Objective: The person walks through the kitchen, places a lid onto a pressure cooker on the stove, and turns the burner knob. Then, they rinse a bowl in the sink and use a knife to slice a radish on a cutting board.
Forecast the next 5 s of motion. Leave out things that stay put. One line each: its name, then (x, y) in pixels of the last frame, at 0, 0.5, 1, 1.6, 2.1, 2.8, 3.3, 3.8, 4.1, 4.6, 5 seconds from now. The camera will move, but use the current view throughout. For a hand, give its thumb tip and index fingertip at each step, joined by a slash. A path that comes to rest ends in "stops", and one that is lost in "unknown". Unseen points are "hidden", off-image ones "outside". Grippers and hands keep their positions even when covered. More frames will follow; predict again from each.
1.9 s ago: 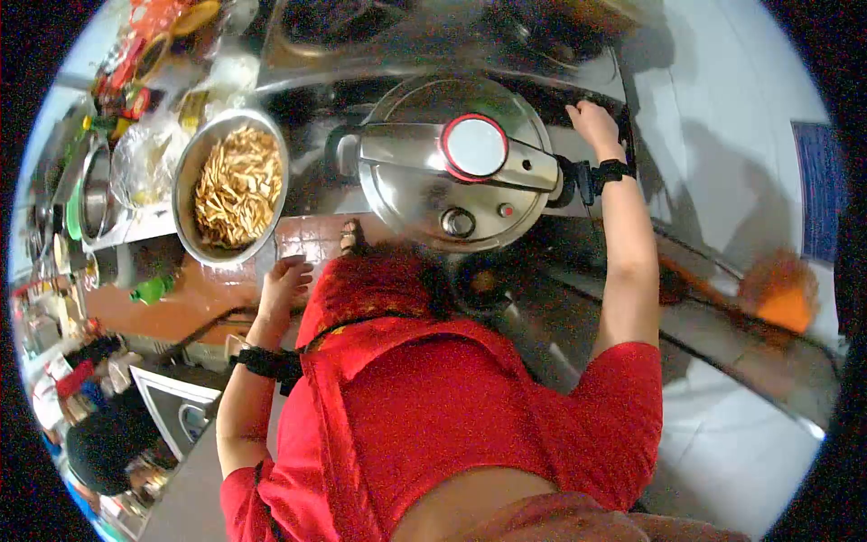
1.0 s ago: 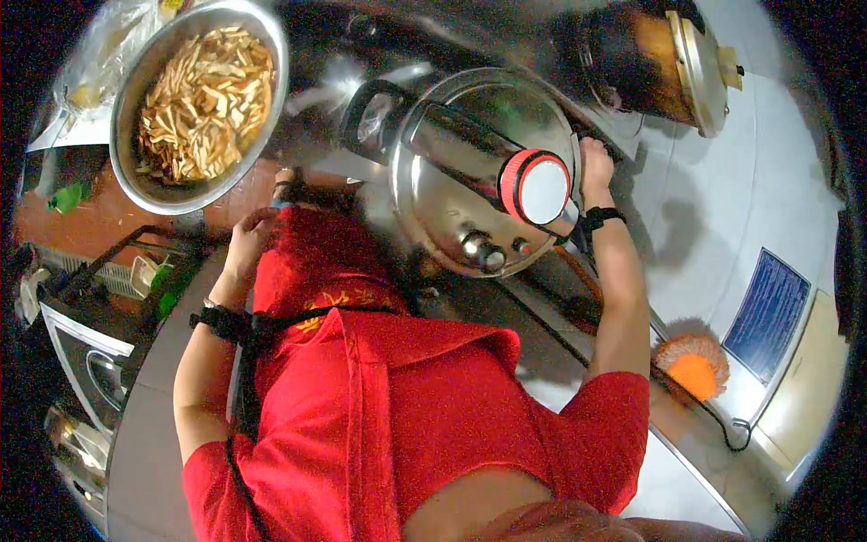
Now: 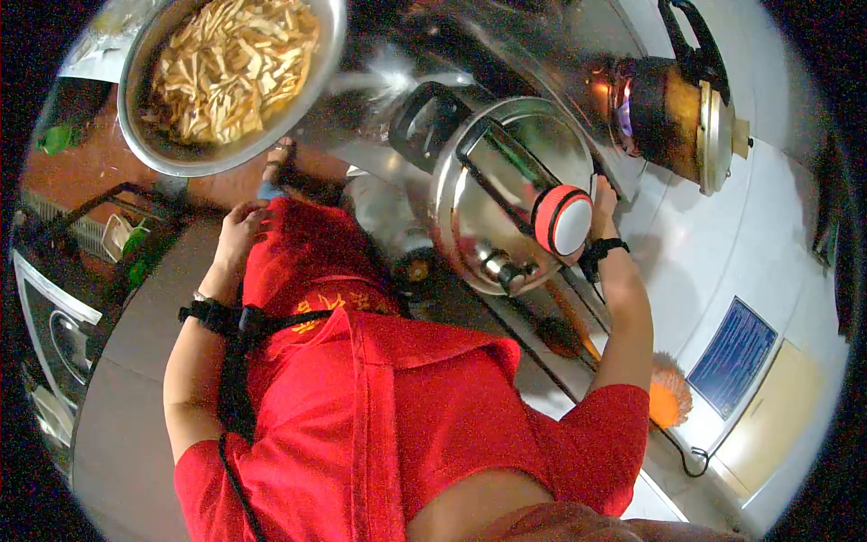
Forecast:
left hand: (259, 210)/(267, 205) (255, 211)/(261, 207) (255, 204)/(260, 201) (256, 195)/(262, 192) (245, 195)/(250, 193) (163, 190)/(169, 194) (69, 171)/(74, 167) unknown
right hand: (585, 177)/(590, 184) (585, 183)/(589, 184) (587, 182)/(591, 186) (592, 190)/(596, 187) (601, 194)/(602, 192) (724, 206)/(724, 207) unknown

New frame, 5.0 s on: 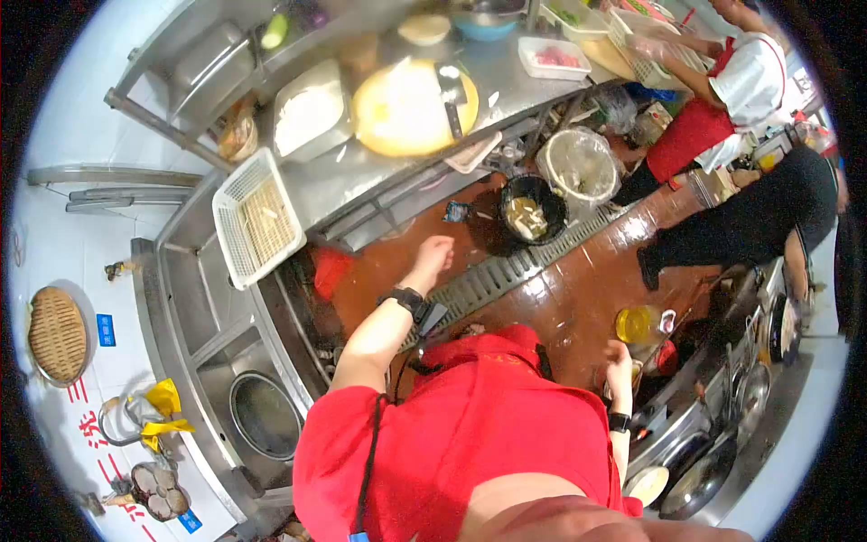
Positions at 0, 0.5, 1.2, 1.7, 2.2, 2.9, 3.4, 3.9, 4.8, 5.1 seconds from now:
cleaver with dark handle: (451, 98) (451, 98) (451, 98) (451, 98) (451, 98) (451, 95) (452, 80) (383, 98) (434, 106) (433, 131)
left hand: (449, 242)/(452, 241) (368, 284)/(370, 281) (292, 427)/(294, 429) (251, 386)/(251, 381) (269, 402)/(275, 401) (305, 194)/(302, 182) (397, 107)/(396, 102) (343, 97)/(341, 94) (370, 125)/(372, 115) (388, 135)/(390, 122)
right hand: (601, 361)/(606, 347) (535, 190)/(531, 189) (260, 390)/(257, 390) (225, 372)/(222, 365) (239, 351)/(237, 344) (444, 125)/(452, 112) (464, 102)/(467, 81) (422, 105)/(401, 91) (472, 122)/(462, 116) (474, 139)/(466, 137)

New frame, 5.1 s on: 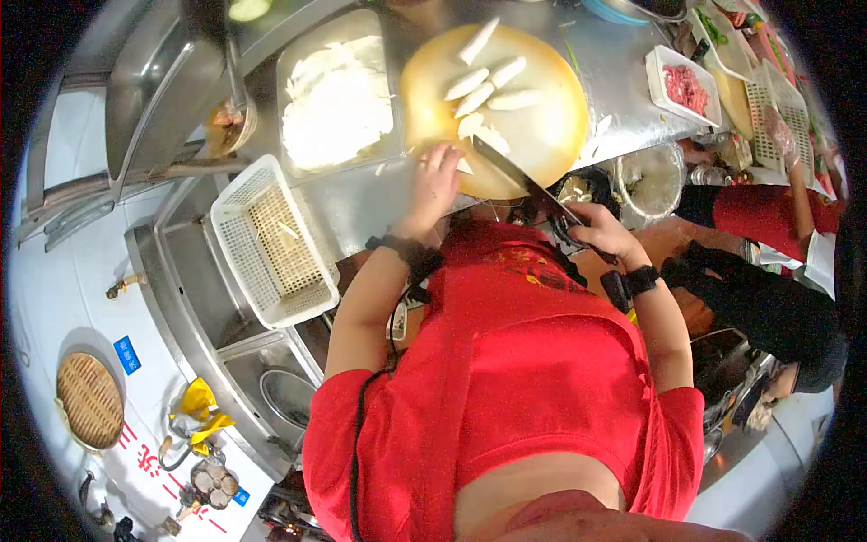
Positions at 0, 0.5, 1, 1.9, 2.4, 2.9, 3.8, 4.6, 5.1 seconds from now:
cleaver with dark handle: (520, 178) (524, 165) (528, 156) (516, 155) (523, 152) (522, 157) (520, 162) (544, 159) (535, 161)
white radish wedge: (461, 164) (471, 163) (473, 151) (474, 150) (476, 149) (475, 150) (474, 148) (490, 159) (491, 157)
left hand: (454, 169)/(461, 152) (472, 176)/(463, 156) (456, 153)/(471, 140) (472, 156)/(467, 150) (472, 155)/(468, 150) (474, 158)/(470, 153) (475, 158)/(470, 151) (487, 164)/(478, 155) (483, 160)/(480, 158)
right hand: (575, 233)/(562, 213) (557, 214)/(558, 195) (554, 195)/(557, 182) (547, 194)/(550, 186) (550, 192)/(550, 185) (539, 190)/(546, 187) (538, 188)/(539, 184) (551, 189)/(557, 183) (541, 185)/(552, 182)

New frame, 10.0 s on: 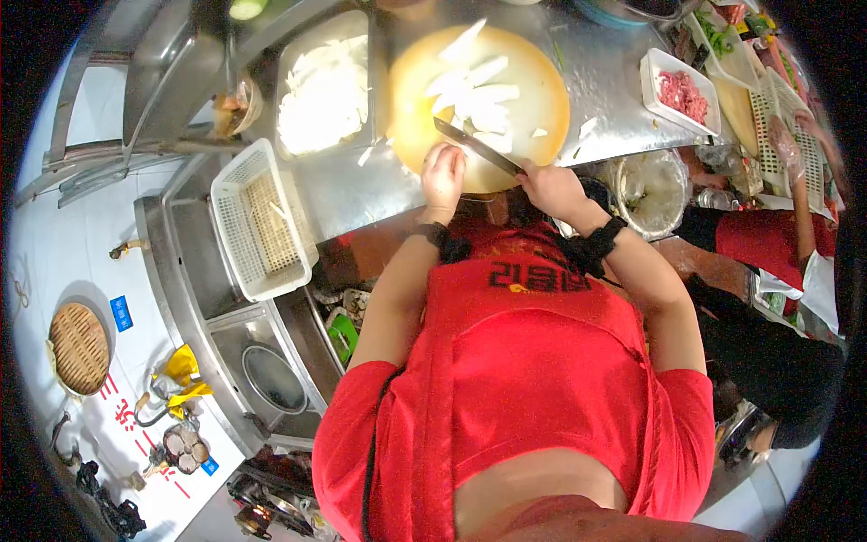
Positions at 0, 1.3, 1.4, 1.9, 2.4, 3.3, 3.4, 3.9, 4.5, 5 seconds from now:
cleaver with dark handle: (481, 148) (483, 151) (483, 152) (469, 149) (556, 127) (501, 105) (462, 79) (376, 62) (489, 161) (522, 148)
bunch of thin white radish slices: (486, 122) (486, 122) (486, 122) (486, 122) (489, 137) (453, 97) (411, 75) (307, 72) (315, 64) hidden
left hand: (460, 155)/(456, 153) (461, 155)/(458, 152) (461, 154)/(458, 152) (461, 153)/(457, 150) (489, 153)/(469, 121) (458, 104)/(434, 84) (418, 82)/(393, 66) (346, 57)/(320, 50) (372, 44)/(354, 34) (450, 108)/(443, 95)
right hand: (522, 180)/(529, 171) (523, 185)/(534, 178) (523, 185)/(533, 178) (510, 177)/(513, 169) (606, 167)/(604, 142) (538, 135)/(525, 113) (503, 104)/(489, 86) (419, 73)/(408, 65) (539, 204)/(537, 186) (555, 198)/(553, 189)

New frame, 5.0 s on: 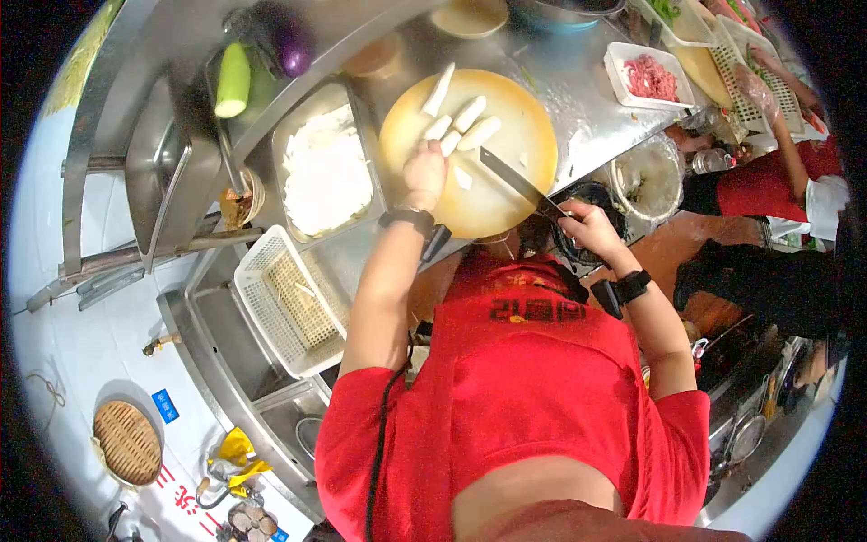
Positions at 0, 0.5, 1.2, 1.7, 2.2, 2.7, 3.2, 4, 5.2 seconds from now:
cleaver with dark handle: (520, 184) (505, 183) (495, 192) (486, 192) (483, 190) (483, 190) (476, 191) (489, 183) (484, 185)
long white radish piece: (448, 144) (466, 194) stops
left hand: (444, 160)/(434, 149) (456, 202)/(458, 189) (463, 205)/(464, 200) (463, 205)/(464, 200) (463, 204)/(464, 199) (465, 206)/(464, 198) (464, 204)/(464, 199) (471, 198)/(468, 188) (462, 200)/(463, 193)
right hand: (562, 223)/(558, 214) (547, 215)/(550, 204) (541, 217)/(547, 208) (530, 213)/(540, 207) (529, 214)/(539, 205) (526, 214)/(534, 207) (522, 213)/(525, 205) (526, 207)/(536, 200) (524, 210)/(533, 203)

